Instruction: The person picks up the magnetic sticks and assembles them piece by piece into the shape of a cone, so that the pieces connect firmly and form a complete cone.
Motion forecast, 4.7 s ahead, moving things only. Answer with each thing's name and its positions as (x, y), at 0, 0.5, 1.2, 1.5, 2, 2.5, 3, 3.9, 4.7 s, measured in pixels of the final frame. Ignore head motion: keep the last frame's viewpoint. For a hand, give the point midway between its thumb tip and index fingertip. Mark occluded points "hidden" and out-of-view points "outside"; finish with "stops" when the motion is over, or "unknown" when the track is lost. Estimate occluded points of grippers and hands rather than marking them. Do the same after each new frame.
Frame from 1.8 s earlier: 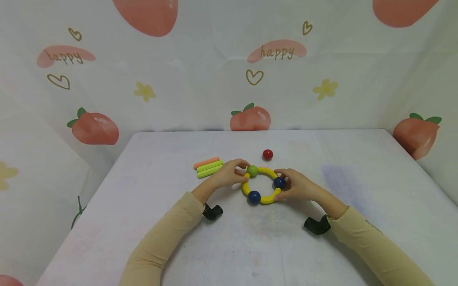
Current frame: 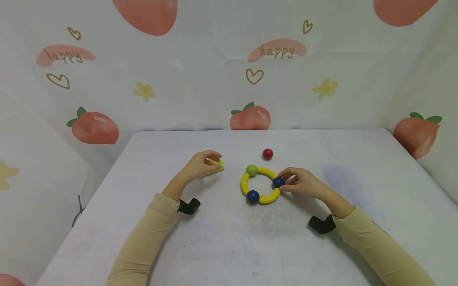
lime green magnetic stick: (213, 171) (212, 171) (213, 176) (219, 173) (233, 168) (242, 159) (251, 157) stops
left hand: (219, 163) (211, 168) (213, 175) (219, 171) (234, 164) (242, 155) (249, 155) (253, 155) (241, 154)

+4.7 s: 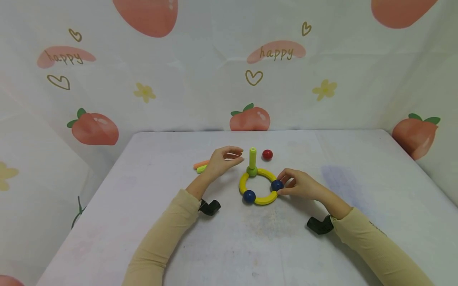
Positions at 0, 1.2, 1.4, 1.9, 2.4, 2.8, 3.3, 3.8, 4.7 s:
lime green magnetic stick: (253, 158) (258, 156) (258, 156) (258, 157) (263, 157) (268, 159) stops
lime green magnetic stick: (203, 168) (215, 165) (215, 165) (212, 170) (218, 169) (228, 167) (238, 166) (243, 169) (243, 171)
left hand: (241, 155) (212, 162) (211, 164) (209, 170) (216, 167) (227, 166) (236, 166) (242, 170) (242, 173)
right hand: (277, 188) (282, 194) (283, 194) (276, 191) (275, 196) (274, 199) (271, 200) (271, 201) (274, 197)

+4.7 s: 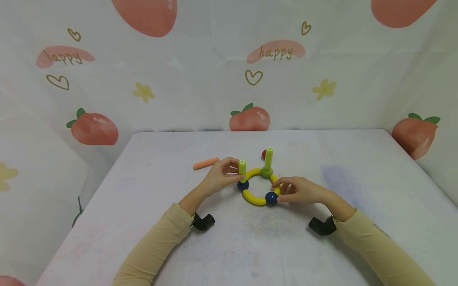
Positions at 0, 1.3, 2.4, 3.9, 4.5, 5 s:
lime green magnetic stick: (268, 159) (274, 166) (278, 171) (282, 175) stops
lime green magnetic stick: (243, 171) (243, 165) (247, 163) (252, 162) stops
orange magnetic stick: (206, 164) (206, 164) hidden (212, 162) (230, 166) (236, 171)
left hand: (241, 173) (241, 168) (224, 159) (209, 162) (227, 167) (234, 171)

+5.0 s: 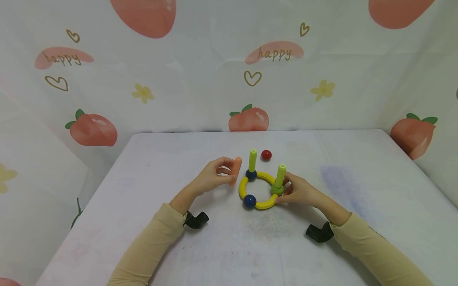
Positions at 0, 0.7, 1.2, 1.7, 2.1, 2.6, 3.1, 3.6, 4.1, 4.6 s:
yellow magnetic ring with blue and green balls: (259, 190) (258, 189) (258, 190) (259, 190) (258, 189) (255, 188) (248, 184) (241, 183) (239, 183) (238, 183)
lime green magnetic stick: (281, 176) (280, 176) (279, 175) (279, 175) (279, 175) (276, 177) (266, 174) (258, 175) (255, 176) (253, 177)
lime green magnetic stick: (253, 160) (253, 159) (253, 159) (253, 159) (253, 159) (252, 157) (249, 154) (243, 154) stops
orange magnetic stick: (235, 172) (246, 184) (248, 188) (249, 188) (248, 188) (242, 185) (232, 177) (223, 175) (220, 174) (219, 173)
left hand: (234, 172) (245, 186) (248, 192) (248, 197) (246, 199) (240, 195) (229, 188) (221, 188) (218, 186) (217, 187)
right hand: (274, 192) (273, 192) (273, 191) (273, 191) (273, 191) (270, 190) (265, 189) (258, 191) (268, 167) (266, 153)

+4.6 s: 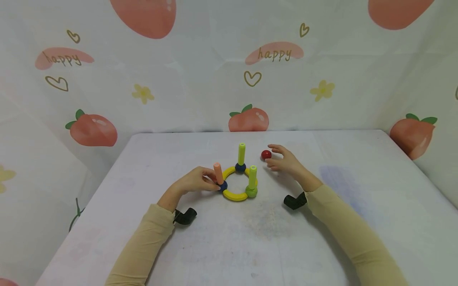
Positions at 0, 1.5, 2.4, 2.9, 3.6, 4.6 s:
yellow magnetic ring with blue and green balls: (238, 184) (243, 183) (259, 187) stops
lime green magnetic stick: (253, 177) (258, 176) (276, 181) stops
lime green magnetic stick: (241, 154) (247, 153) (265, 158) (267, 158) (268, 160) (264, 167)
orange magnetic stick: (219, 173) (225, 173) (241, 176) (243, 176) (243, 176) (252, 175)
red magnetic ball: (266, 155) (275, 152) (277, 142) (272, 144) (272, 147) (264, 158)
left hand: (217, 187) (223, 185) (239, 188) (241, 189) (241, 180) (251, 178)
right hand: (266, 153) (271, 150) (273, 140) (269, 143) (269, 146) (262, 158)

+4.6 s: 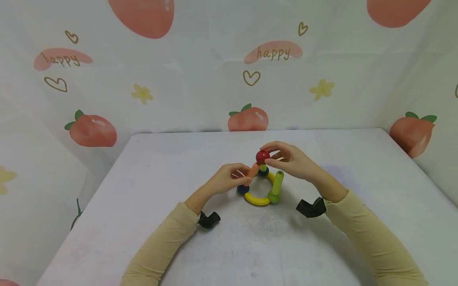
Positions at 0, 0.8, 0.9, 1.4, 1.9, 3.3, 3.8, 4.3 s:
yellow magnetic ring with blue and green balls: (260, 188) (259, 187) (259, 186) (259, 186) (259, 186) (258, 180) (258, 176) (258, 174)
lime green magnetic stick: (278, 183) (275, 183) (274, 183) (268, 179) (267, 179) (265, 171) (266, 166) (266, 164)
orange magnetic stick: (251, 175) (250, 172) (250, 172) (249, 172) (250, 172) (249, 166) (250, 163) (251, 161)
red magnetic ball: (263, 157) (260, 158) (260, 158) (260, 158) (261, 159) (259, 152) (258, 148) (258, 146)
left hand: (250, 178) (248, 175) (248, 175) (248, 175) (248, 175) (246, 173) (247, 170) (247, 167)
right hand: (261, 158) (267, 164) (267, 164) (261, 162) (261, 162) (259, 155) (258, 150) (259, 147)

